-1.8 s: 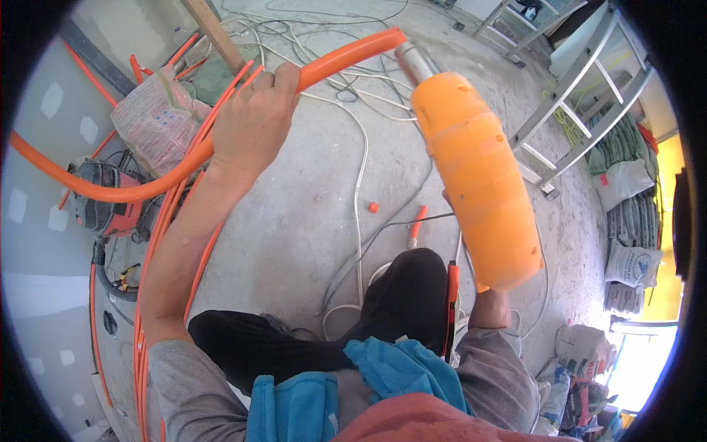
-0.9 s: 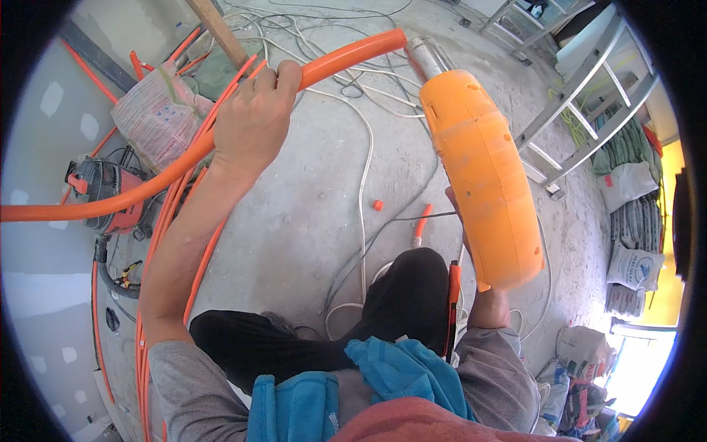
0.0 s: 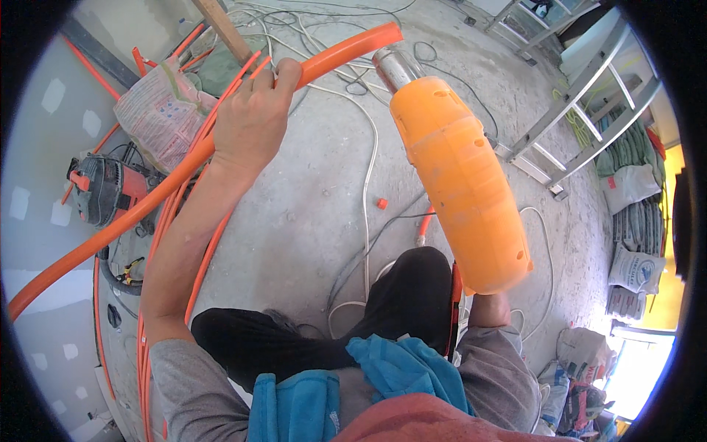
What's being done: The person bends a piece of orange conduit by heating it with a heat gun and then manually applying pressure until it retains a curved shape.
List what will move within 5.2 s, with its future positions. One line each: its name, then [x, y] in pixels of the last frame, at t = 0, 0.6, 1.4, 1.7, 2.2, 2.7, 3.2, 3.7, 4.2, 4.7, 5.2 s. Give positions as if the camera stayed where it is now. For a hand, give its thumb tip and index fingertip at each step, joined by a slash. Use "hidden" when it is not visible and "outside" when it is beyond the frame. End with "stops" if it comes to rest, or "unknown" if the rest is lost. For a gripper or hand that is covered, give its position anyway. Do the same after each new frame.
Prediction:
bent orange conduit: [162, 191] [157, 194] [153, 200] [153, 199] [154, 197] [152, 198] [151, 197] [152, 197] [150, 199] [145, 210] [141, 220]
yellow-orange heat gun: [461, 180] [475, 176] [468, 178] [469, 177] [467, 176] [438, 189] [448, 182] [443, 178] [432, 179] [414, 183] [442, 161]
left hand: [276, 86]/[282, 75] [276, 90]/[278, 79] [268, 97]/[271, 84] [265, 97]/[271, 85] [260, 100]/[267, 87] [258, 105]/[262, 90] [249, 106]/[254, 99] [244, 110]/[248, 100] [241, 113]/[244, 103] [228, 121]/[232, 112] [223, 130]/[228, 89]
right hand: [460, 201]/[468, 179] [468, 202]/[473, 180] [452, 202]/[463, 183] [443, 203]/[457, 183] [435, 200]/[455, 164] [432, 207]/[452, 173] [428, 206]/[446, 174] [423, 205]/[439, 176] [424, 207]/[438, 180] [408, 207]/[417, 181] [420, 194]/[428, 175]

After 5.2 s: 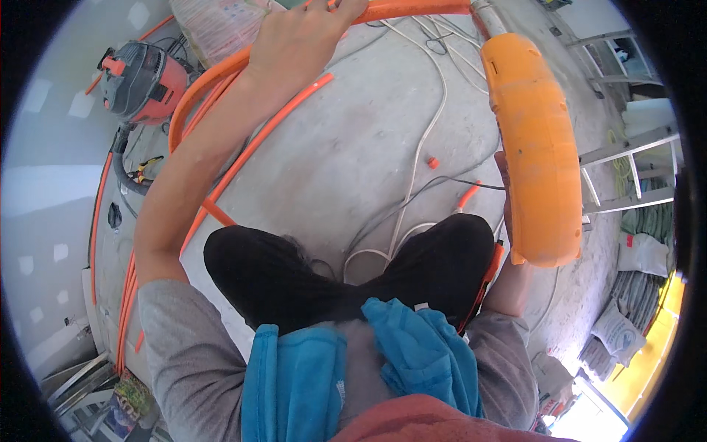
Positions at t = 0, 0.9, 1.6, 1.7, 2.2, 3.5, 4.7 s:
bent orange conduit: [190, 97] [181, 208] [145, 109] [145, 109] [154, 126] [142, 307] [145, 212]
yellow-orange heat gun: [537, 144] [593, 151] [522, 109] [512, 111] [577, 177] [507, 82] [352, 113]
left hand: [329, 25]/outside outside outside outside outside [182, 48]/[162, 58] [159, 208]/[144, 218]
right hand: [508, 165]/[520, 150] [555, 144]/[555, 133] [488, 124]/[513, 99] [490, 128]/[511, 102] [504, 124]/[526, 103] [474, 118]/[483, 98] [377, 144]/[381, 124]

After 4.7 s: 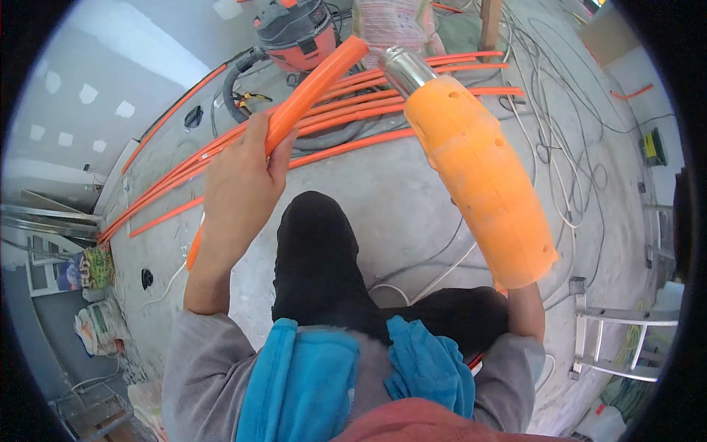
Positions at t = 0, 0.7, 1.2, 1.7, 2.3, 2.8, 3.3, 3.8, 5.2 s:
bent orange conduit: [276, 130] [290, 171] [267, 269] [256, 294] [213, 278] [208, 268] [218, 284] [227, 271] [236, 258]
yellow-orange heat gun: [478, 175] [490, 186] [498, 195] [493, 203] [488, 209] [483, 171] [447, 164] [434, 169] [429, 166]
left hand: [293, 137]/[270, 134] [314, 174]/[294, 154] [322, 190]/[310, 201] [323, 189]/[308, 202] [302, 176]/[286, 177] [274, 164]/[262, 160] [252, 187]/[246, 189] [261, 196]/[260, 195] [269, 207]/[264, 213]
right hand: [482, 207]/[493, 195] [507, 233]/[522, 213] [488, 223]/[500, 214] [486, 226]/[502, 205] [476, 224]/[491, 197] [470, 203]/[477, 181] [451, 189]/[450, 179] [430, 192]/[435, 178] [379, 122]/[377, 112]

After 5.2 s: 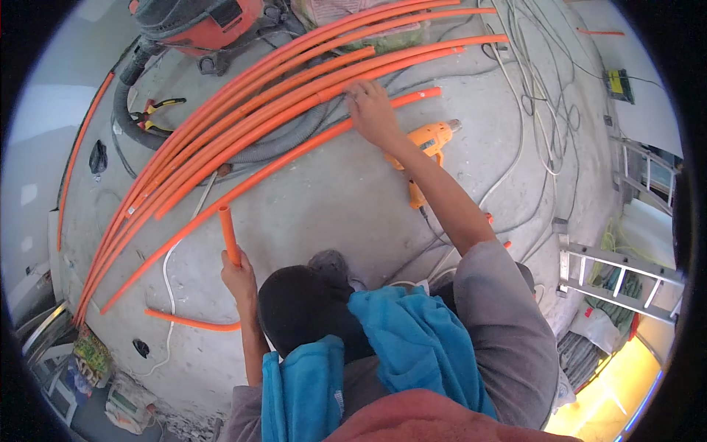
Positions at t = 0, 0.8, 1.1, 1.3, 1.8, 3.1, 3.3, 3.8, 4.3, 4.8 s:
bent orange conduit: [236, 326] [241, 324] [238, 324] [225, 331] [230, 314] [178, 340] [188, 336] [169, 328] [144, 322] [132, 331]
straight orange conduit with label: [237, 114] [248, 139] [324, 163] [346, 189] [359, 213] [507, 330] [497, 333] [488, 341] [486, 341] [482, 330]
left hand: [239, 248]/[237, 256] [243, 252]/[237, 257] [233, 242]/[225, 248] [205, 238]/[194, 239] [188, 250]/[188, 237] [236, 282]/[228, 269] [249, 283]/[243, 278] [240, 281]/[233, 270] [219, 275]/[214, 259] [206, 277]/[203, 267]
right hand: [353, 101]/[349, 88] [413, 93]/[414, 83] [492, 146]/[495, 143] [511, 197]/[512, 193] [498, 228]/[504, 219] [525, 254]/[524, 238] [525, 256]/[519, 236] [521, 257]/[518, 237] [526, 248]/[522, 225] [527, 255]/[512, 228]

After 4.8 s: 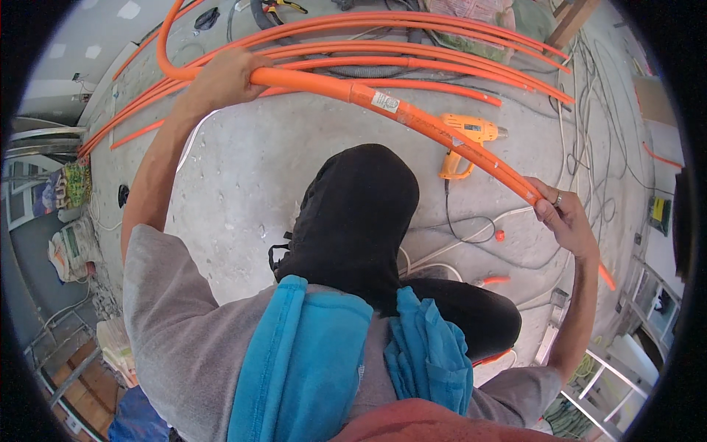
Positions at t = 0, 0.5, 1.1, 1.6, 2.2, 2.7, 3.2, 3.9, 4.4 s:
bent orange conduit: [173, 73] [187, 74] [192, 63] [198, 69] [195, 74] [186, 80] [193, 85] [180, 72] [175, 78]
straight orange conduit with label: [488, 162] [502, 162] [491, 173] [487, 174] [491, 172] [490, 180] [494, 174] [500, 160] [496, 142]
left hand: [261, 80]/[266, 73] [270, 92]/[275, 83] [272, 95]/[282, 86] [277, 99]/[278, 93] [271, 102]/[271, 94] [270, 100]/[272, 94] [277, 100]/[280, 91] [278, 86]/[281, 73] [266, 79]/[275, 68]
right hand: [536, 206]/[526, 183] [544, 198]/[543, 167] [537, 201]/[528, 176] [531, 199]/[522, 176] [533, 205]/[531, 177] [528, 211]/[519, 190] [536, 203]/[526, 187] [535, 199]/[534, 165] [541, 181]/[532, 161]

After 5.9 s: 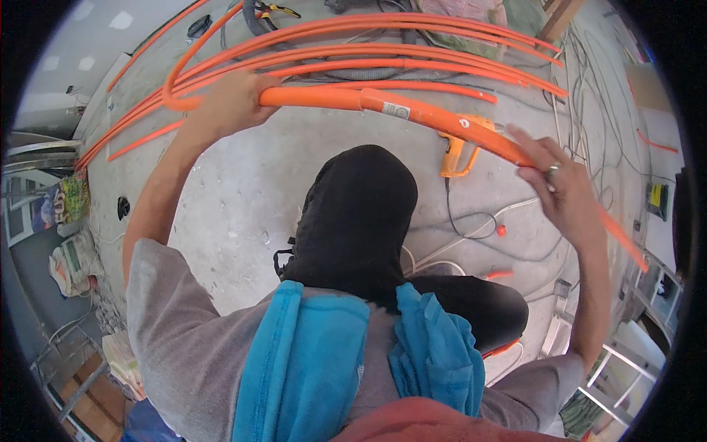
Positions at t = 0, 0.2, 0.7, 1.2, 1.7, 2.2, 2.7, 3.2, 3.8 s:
bent orange conduit: [173, 104] [178, 107] [176, 105] [186, 112] [187, 112] [188, 113] [190, 112] stops
straight orange conduit with label: [506, 149] [490, 151] [497, 130] [494, 139] [488, 142] [481, 148] [486, 147] [483, 156] [483, 156]
left hand: [277, 102]/[276, 93] [280, 102]/[279, 95] [273, 109]/[273, 102] [275, 120]/[276, 110] [278, 121]/[277, 115] [273, 125]/[279, 116] [278, 126]/[276, 121] [276, 124]/[281, 116] [284, 115]/[286, 108]
right hand: [524, 173]/[514, 129] [499, 177]/[486, 134] [515, 151]/[494, 119] [510, 159]/[483, 130] [509, 157]/[476, 132] [495, 166]/[474, 133] [499, 164]/[473, 132] [491, 172]/[471, 136] [490, 168]/[470, 140]

